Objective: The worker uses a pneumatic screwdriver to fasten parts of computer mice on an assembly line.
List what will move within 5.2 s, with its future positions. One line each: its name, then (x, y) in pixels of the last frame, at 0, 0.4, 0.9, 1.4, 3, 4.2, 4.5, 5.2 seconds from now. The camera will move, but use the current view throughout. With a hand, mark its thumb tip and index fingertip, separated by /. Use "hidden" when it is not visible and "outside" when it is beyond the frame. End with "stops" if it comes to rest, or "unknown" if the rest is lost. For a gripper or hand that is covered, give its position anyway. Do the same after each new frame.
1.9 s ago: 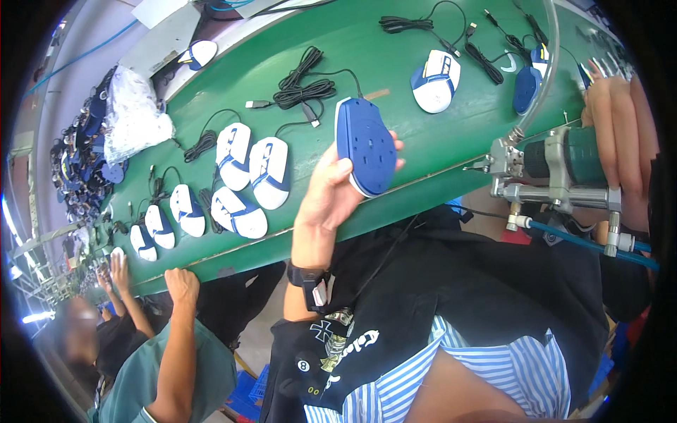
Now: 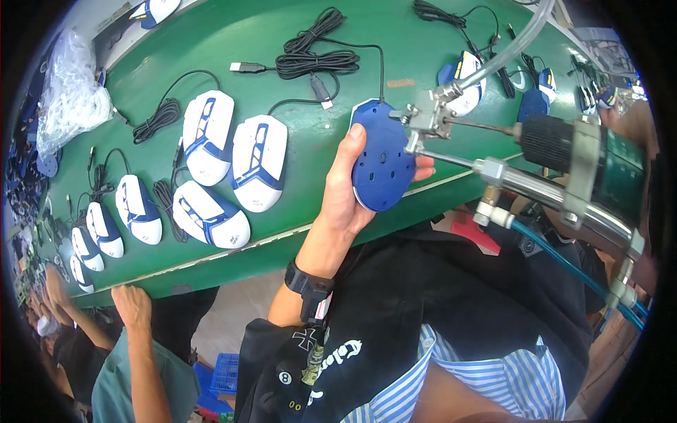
pneumatic screwdriver: (571, 151) (533, 131) (569, 221) (484, 204) (547, 274) (548, 310) (548, 319) (485, 192)
white and blue wired mouse: (381, 155) (387, 158) (368, 158) (369, 163) (364, 174) (390, 114) stops
white and blue wired mouse: (259, 162) (259, 162) (259, 162) (259, 162) (259, 162) (259, 162) (266, 150) (315, 183)
left hand: (350, 120)/(398, 120) (356, 125)/(404, 123) (327, 125)/(385, 126) (330, 129)/(379, 126) (328, 138)/(384, 141) (307, 167)/(269, 117) (286, 172)/(271, 116) (286, 147)/(350, 137)

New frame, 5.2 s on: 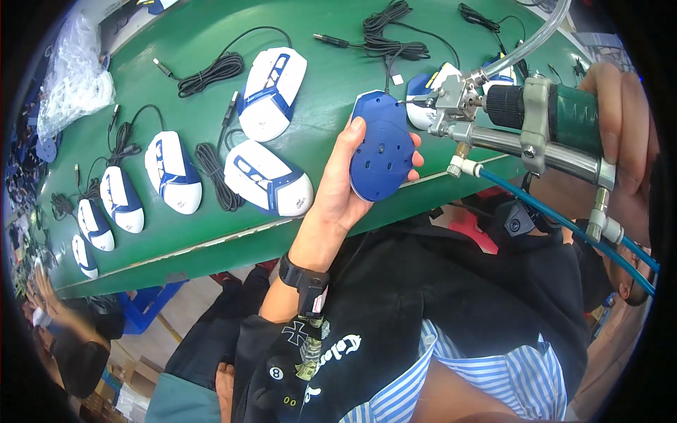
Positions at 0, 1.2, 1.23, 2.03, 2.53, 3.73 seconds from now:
pneumatic screwdriver: (532, 110) (502, 111) (492, 109) (475, 198) (500, 233) (455, 233)
white and blue wired mouse: (381, 146) (367, 154) (362, 155) (354, 155) (348, 160) (337, 160)
left hand: (352, 116)/(396, 114) (345, 125)/(375, 117) (340, 127)/(370, 118) (322, 123)/(364, 119) (316, 129)/(366, 126) (299, 130)/(354, 127)

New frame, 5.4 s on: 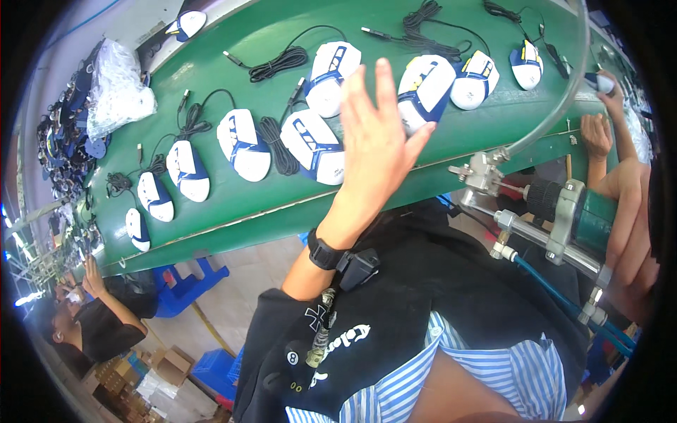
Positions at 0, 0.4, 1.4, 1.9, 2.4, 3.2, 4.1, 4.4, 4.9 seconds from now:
pneumatic screwdriver: (566, 206) (543, 161) (432, 39) (405, 29) (412, 25) (351, 59) (273, 151) (264, 158) (291, 194)
white and blue wired mouse: (425, 91) (447, 115) stops
white and blue wired mouse: (332, 77) (332, 77) (347, 121) (337, 128) (330, 134) (326, 142) (320, 145) (315, 148) (303, 150)
white and blue wired mouse: (314, 146) (245, 151) (253, 152) stops
left hand: (420, 124)/(380, 64) (327, 121)/(275, 87) (311, 100)/(362, 93) (305, 102)/(361, 97) (304, 108)/(355, 104) (298, 115)/(354, 110) (293, 117)/(339, 112) (292, 122)/(329, 115) (274, 123)/(326, 118)

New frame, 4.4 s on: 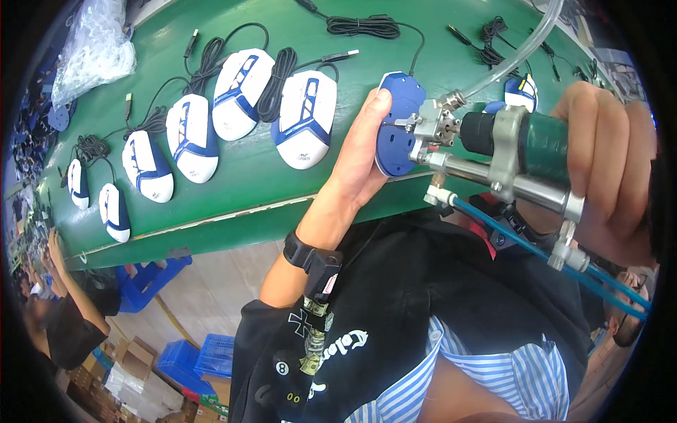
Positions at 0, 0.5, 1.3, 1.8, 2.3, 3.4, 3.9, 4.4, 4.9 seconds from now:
pneumatic screwdriver: (505, 137) (541, 178) (579, 238) (507, 224) (549, 235) (568, 207) (475, 98) (438, 110) (407, 122)
white and blue wired mouse: (400, 124) (389, 123) (385, 126) (386, 127) (394, 125) (443, 97) stops
white and blue wired mouse: (305, 119) (305, 119) (305, 119) (305, 119) (305, 119) (289, 138) (335, 157) (331, 162) (326, 171)
left hand: (378, 91)/(406, 93) (356, 88)/(406, 96) (352, 92)/(400, 102) (351, 93)/(403, 100) (363, 87)/(412, 97) (302, 148)/(251, 89) (291, 117)/(343, 104) (288, 121)/(335, 107) (284, 127)/(331, 116)

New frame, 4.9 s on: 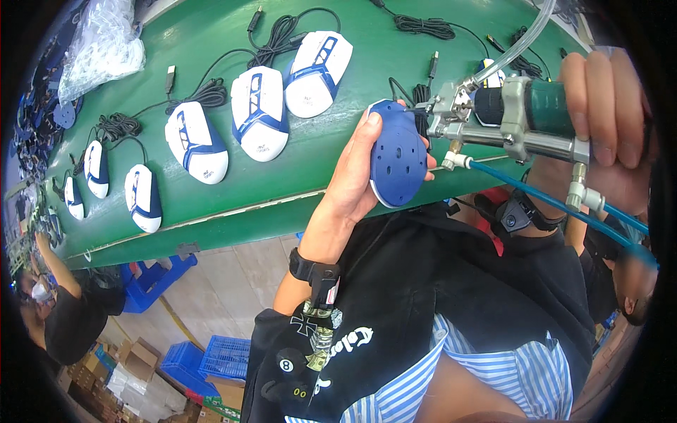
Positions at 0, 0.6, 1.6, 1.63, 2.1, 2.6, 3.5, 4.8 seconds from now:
pneumatic screwdriver: (512, 108) (576, 137) (529, 199) (525, 199) (491, 193) (562, 232) (533, 251) (587, 251)
white and blue wired mouse: (398, 153) (396, 147) (373, 152) (377, 153) (374, 159) (355, 161) (343, 165) (424, 18)
left hand: (370, 109)/(401, 106) (365, 106)/(406, 110) (332, 117)/(387, 122) (337, 116)/(389, 120) (345, 121)/(380, 120) (311, 122)/(368, 125) (298, 125)/(358, 131) (494, 15)/outside

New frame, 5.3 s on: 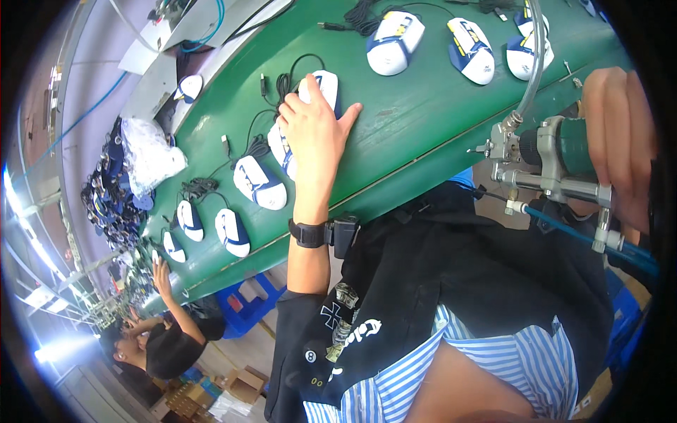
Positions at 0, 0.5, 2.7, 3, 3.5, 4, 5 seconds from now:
pneumatic screwdriver: (550, 146) (364, 63) hidden (371, 159) (303, 188) (361, 215) (405, 258)
white and blue wired mouse: (319, 99) (334, 144) (327, 163) (325, 169) (327, 171) (318, 172) (309, 180)
left hand: (346, 108)/(304, 78) (318, 136)/(346, 110) (318, 141)/(356, 129) (306, 147)/(342, 138) (310, 150)/(342, 136) (295, 155)/(336, 141) (289, 159)/(331, 145)

